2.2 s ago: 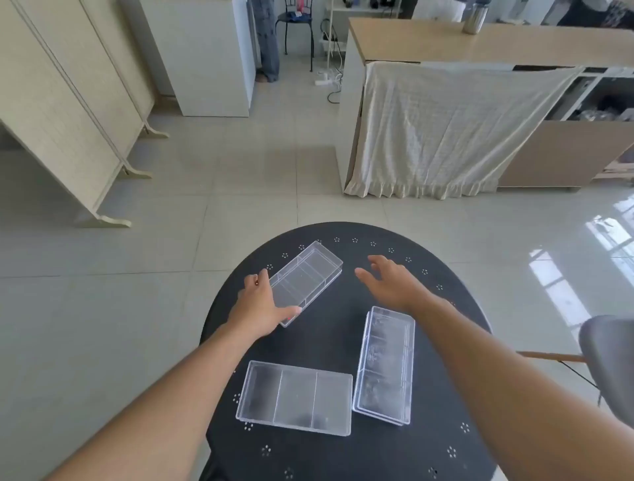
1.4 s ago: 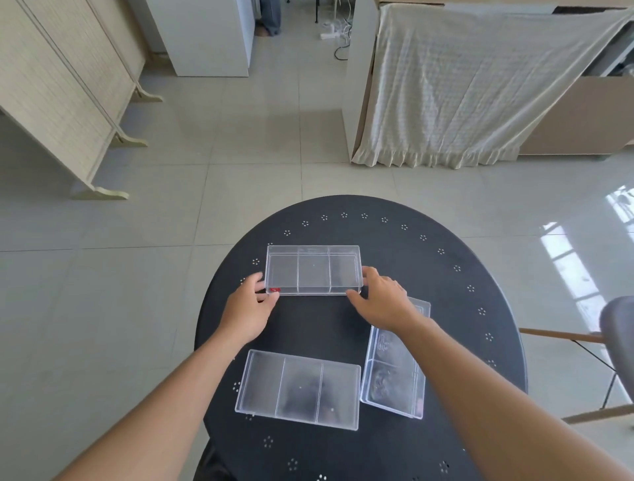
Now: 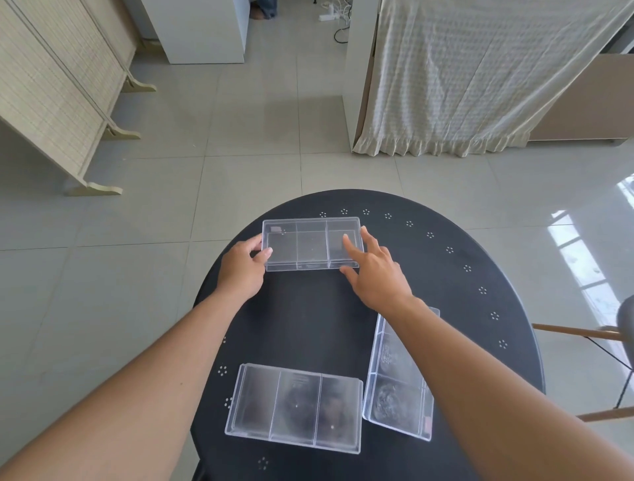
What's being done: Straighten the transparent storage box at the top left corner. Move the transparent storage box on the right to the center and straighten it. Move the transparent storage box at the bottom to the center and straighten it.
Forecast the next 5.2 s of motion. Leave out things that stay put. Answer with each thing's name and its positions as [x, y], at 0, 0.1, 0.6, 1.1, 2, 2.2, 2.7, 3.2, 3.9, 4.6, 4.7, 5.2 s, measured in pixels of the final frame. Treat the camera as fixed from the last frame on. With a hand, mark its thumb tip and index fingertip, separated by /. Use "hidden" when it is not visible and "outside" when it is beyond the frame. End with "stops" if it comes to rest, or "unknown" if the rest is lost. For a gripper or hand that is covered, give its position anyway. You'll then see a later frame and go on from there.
clear plastic storage box: [400, 375] [400, 375] [400, 375] [420, 361] [447, 353] [432, 347] stops
clear plastic storage box: [295, 408] [295, 408] [295, 408] [295, 408] [295, 408] [295, 408] [295, 408] [295, 408] [292, 407] [308, 413] [311, 410] [315, 404]
left hand: [265, 250]/[270, 238] [263, 247]/[270, 237] [266, 258]/[266, 252] [324, 322]/[328, 309] [390, 336]/[381, 357] [384, 334]/[380, 352] [391, 346]/[379, 344] [286, 359]/[295, 332] [256, 449]/[246, 402] [253, 409]/[246, 412] [255, 404]/[249, 410] [254, 387]/[250, 388]
right hand: [345, 264]/[346, 234] [343, 262]/[344, 232] [378, 280]/[391, 261] [439, 349]/[463, 333] [500, 348]/[517, 328] [474, 350]/[495, 324] [466, 357]/[485, 326] [434, 396]/[434, 363] [356, 467]/[357, 419] [364, 448]/[381, 388] [362, 446]/[382, 384] [374, 416]/[378, 384]

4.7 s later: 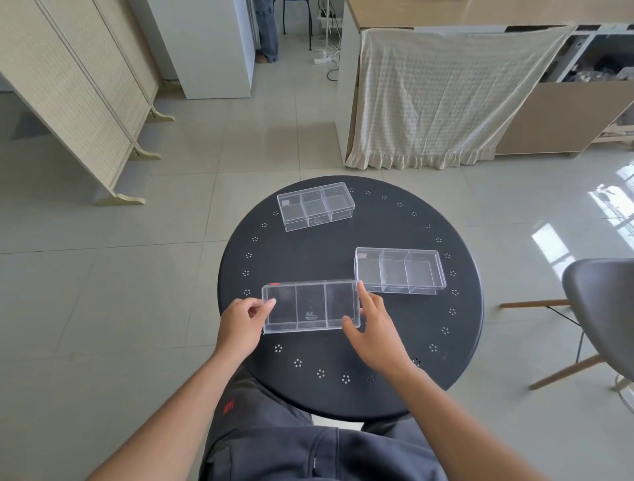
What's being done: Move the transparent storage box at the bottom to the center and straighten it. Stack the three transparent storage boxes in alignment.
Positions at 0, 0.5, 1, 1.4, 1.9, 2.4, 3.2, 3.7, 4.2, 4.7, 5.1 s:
clear plastic storage box: [399, 271] [399, 271] [399, 271] [399, 271] [399, 271] [394, 270] [378, 254] [330, 237] [316, 235] [318, 230] [319, 225]
left hand: [272, 300]/[267, 309] [270, 290]/[267, 296] [291, 226]/[284, 211] [290, 217]/[284, 203] [301, 215]/[290, 199] [357, 266]/[361, 247] [354, 261]/[353, 245] [307, 246]/[309, 231] [292, 249]/[294, 232] [295, 247]/[295, 229] [290, 259]/[294, 240]
right hand: [346, 318]/[360, 281] [355, 304]/[358, 289] [352, 225]/[353, 214] [341, 221]/[344, 204] [349, 223]/[352, 203] [406, 258]/[411, 238] [406, 265]/[401, 247] [361, 247]/[352, 230] [342, 245]/[338, 227] [344, 241]/[340, 225] [346, 249]/[341, 234]

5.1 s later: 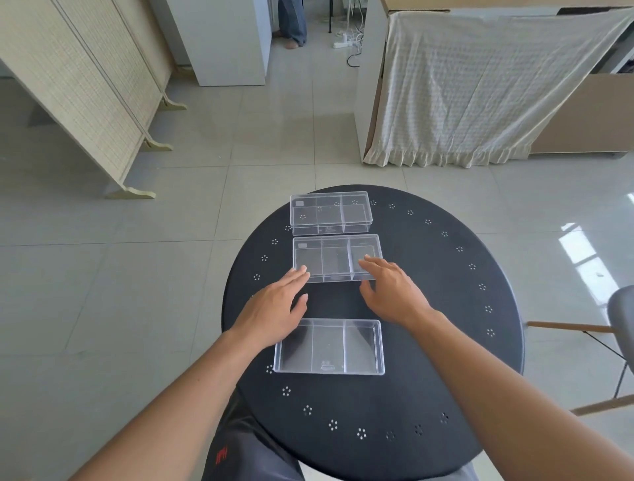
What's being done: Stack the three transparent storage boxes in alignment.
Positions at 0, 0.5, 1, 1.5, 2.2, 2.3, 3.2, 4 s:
clear plastic storage box: [331, 213] [331, 213] [331, 213] [331, 213] [331, 213] [331, 213] [330, 209] [323, 237]
clear plastic storage box: [337, 258] [337, 258] [337, 258] [337, 258] [337, 258] [337, 258] [333, 242] [321, 275]
clear plastic storage box: [329, 346] [330, 345] [337, 321] [339, 300] [336, 284] [335, 284] [335, 287] [319, 326]
left hand: [303, 293]/[307, 269] [296, 349]/[307, 326] [309, 330]/[320, 305] [312, 308]/[323, 286] [309, 289]/[319, 270] [309, 285]/[316, 266] [303, 236]/[289, 215] [290, 267]/[279, 241]
right hand: [367, 283]/[361, 262] [366, 337]/[366, 345] [356, 343]/[360, 306] [361, 320]/[363, 284] [356, 298]/[359, 266] [355, 296]/[359, 267] [357, 240]/[369, 215] [350, 277]/[364, 249]

